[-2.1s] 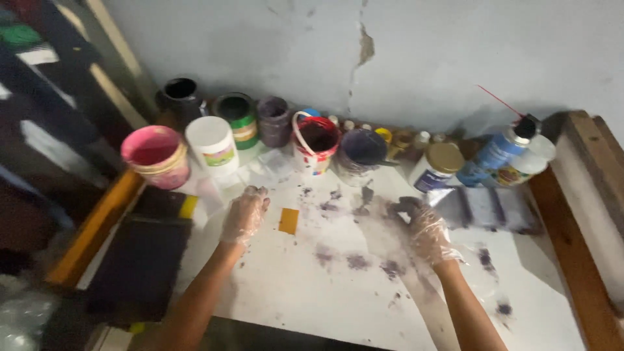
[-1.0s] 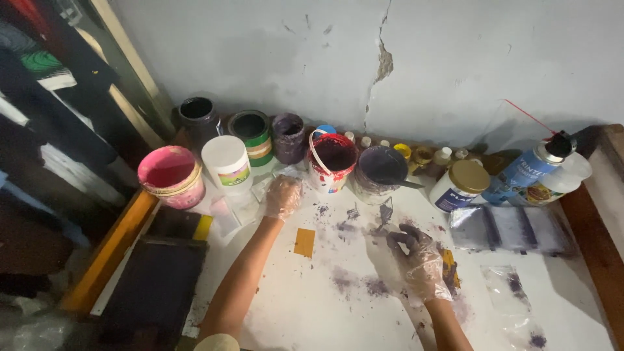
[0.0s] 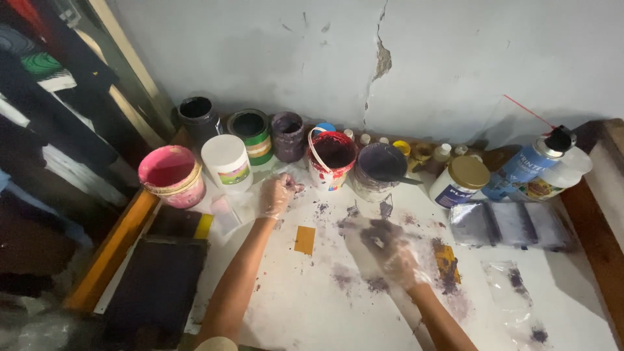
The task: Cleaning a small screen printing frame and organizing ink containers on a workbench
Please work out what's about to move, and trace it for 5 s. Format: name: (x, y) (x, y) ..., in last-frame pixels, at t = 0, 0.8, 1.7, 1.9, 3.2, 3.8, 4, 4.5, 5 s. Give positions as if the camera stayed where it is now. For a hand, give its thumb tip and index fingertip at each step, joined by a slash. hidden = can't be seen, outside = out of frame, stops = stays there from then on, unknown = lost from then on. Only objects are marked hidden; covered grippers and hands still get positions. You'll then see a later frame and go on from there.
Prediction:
small clear plastic bag: (292, 179) (292, 178) (295, 183) (285, 185) (275, 194) (278, 190) stops
left hand: (304, 187)/(293, 188) (298, 186)/(295, 189) (298, 187)/(290, 187) (273, 176)/(263, 181) (304, 209)/(281, 202) (240, 199)/(240, 202) (238, 203)/(234, 202) (227, 185)/(218, 186) (320, 241)/(323, 225)
right hand: (361, 232)/(359, 233) (299, 178)/(300, 173) (301, 179)/(298, 185) (322, 181)/(322, 183) (300, 190)/(306, 185) (338, 200)/(339, 194) (364, 214)/(357, 206) (439, 258)/(415, 241) (434, 259)/(442, 252)

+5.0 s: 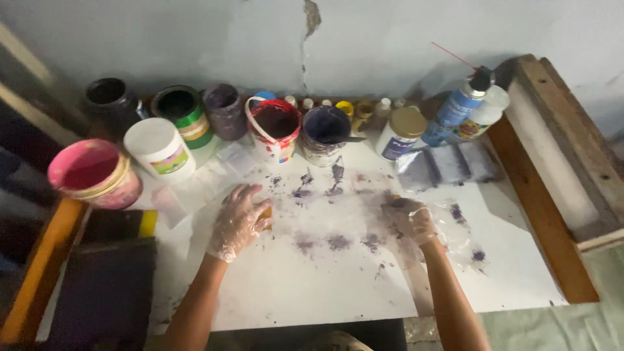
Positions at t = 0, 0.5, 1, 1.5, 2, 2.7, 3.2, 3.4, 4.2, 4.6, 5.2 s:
tub of dark purple ink: (325, 135) (325, 135) (325, 135) (325, 135) (325, 135) (325, 135) (325, 135) (326, 139) (336, 144) (343, 147) (327, 153)
ink-covered spatula: (351, 139) (351, 139) (351, 139) (351, 139) hidden hidden (343, 147) (342, 149) (343, 158) (348, 160) (350, 155)
left hand: (269, 220)/(270, 204) (274, 223)/(276, 210) (275, 221)/(276, 208) (252, 204)/(256, 188) (240, 210)/(238, 201) (264, 209)/(267, 199) (324, 178)/(321, 173) (324, 178)/(322, 172) (328, 167)/(324, 165) (320, 161)/(322, 164) (311, 176)/(307, 163)
right hand: (383, 215)/(388, 207) (393, 207)/(394, 210) (394, 209)/(400, 206) (376, 172)/(387, 161) (344, 119)/(346, 117) (347, 121)/(349, 136) (334, 143)/(351, 142) (338, 151)/(344, 148) (344, 173)/(345, 162) (351, 168)/(356, 163) (359, 157)/(358, 151)

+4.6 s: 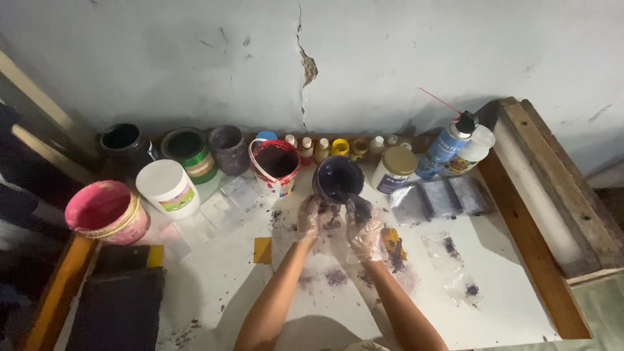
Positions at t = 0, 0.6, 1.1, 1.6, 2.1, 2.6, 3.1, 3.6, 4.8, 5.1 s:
tub of dark purple ink: (338, 182) (324, 185) (330, 186) (334, 187) (340, 191) stops
ink-covered spatula: (343, 196) (344, 192) (344, 198) (345, 203) (360, 199) (361, 197) (356, 206) (353, 210) (354, 197) (356, 198)
left hand: (318, 194)/(319, 195) (310, 204)/(306, 193) (306, 202)/(308, 195) (314, 202)/(316, 198) (318, 205)/(317, 206) (315, 204)/(318, 204) (318, 208)/(322, 204) (321, 208)/(328, 204) (318, 206)/(319, 196) (320, 205)/(321, 202)
right hand: (346, 204)/(350, 198) (352, 195)/(352, 189) (344, 204)/(346, 203) (343, 208)/(345, 202) (363, 196)/(365, 195) (374, 195)/(372, 194) (374, 210)/(366, 212) (370, 217)/(365, 216) (358, 214)/(360, 203) (350, 211)/(349, 205)

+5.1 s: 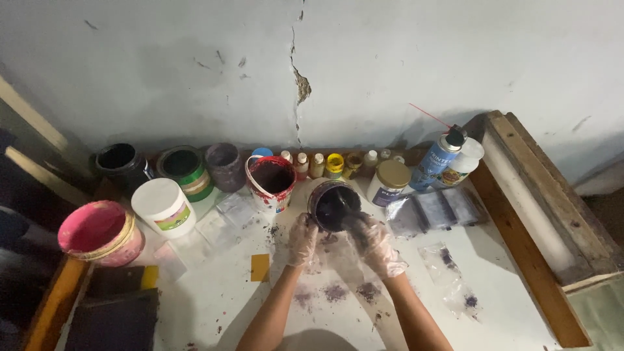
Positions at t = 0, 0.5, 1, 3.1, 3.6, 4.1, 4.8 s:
left hand: (314, 221)/(315, 218) (312, 218)/(313, 221) (314, 223)/(314, 223) (297, 216)/(304, 215) (299, 216)/(297, 214) (312, 224)/(313, 221) (311, 225)/(313, 222)
right hand: (344, 227)/(343, 221) (332, 230)/(335, 225) (341, 237)/(334, 227) (378, 222)/(360, 217) (367, 235)/(359, 230) (363, 237)/(358, 231) (359, 230)/(356, 222)

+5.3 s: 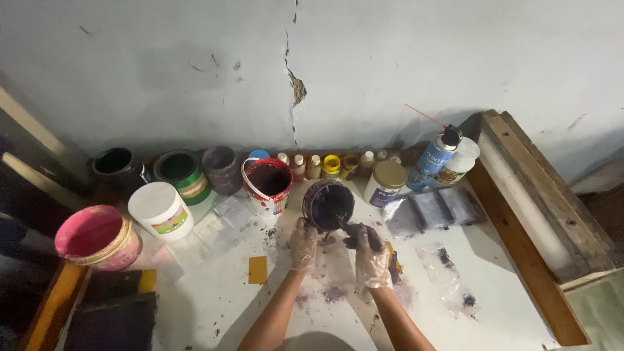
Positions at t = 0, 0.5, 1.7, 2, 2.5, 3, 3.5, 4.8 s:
ink-covered spatula: (344, 225) (348, 214) (332, 217) (325, 222) (334, 217) (335, 218) (345, 215) (346, 223)
left hand: (311, 226)/(316, 224) (312, 224)/(309, 217) (309, 225)/(310, 216) (313, 221)/(310, 212) (306, 221)/(310, 217) (307, 225)/(313, 221) stops
right hand: (362, 227)/(354, 224) (370, 228)/(364, 218) (328, 231)/(329, 225) (330, 232)/(333, 226) (331, 233)/(329, 225) (331, 239)/(324, 230) (337, 225)/(335, 214) (368, 225)/(357, 221)

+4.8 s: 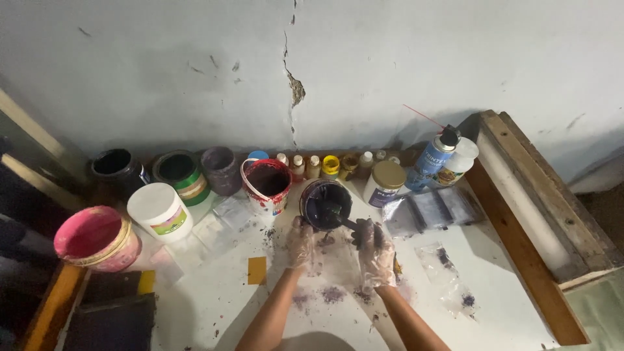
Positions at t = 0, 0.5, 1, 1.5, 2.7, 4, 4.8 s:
right hand: (368, 224)/(357, 220) (386, 227)/(374, 223) (366, 233)/(361, 224) (366, 227)/(363, 219) (373, 226)/(360, 223) (366, 226)/(355, 225) (384, 218)/(369, 214)

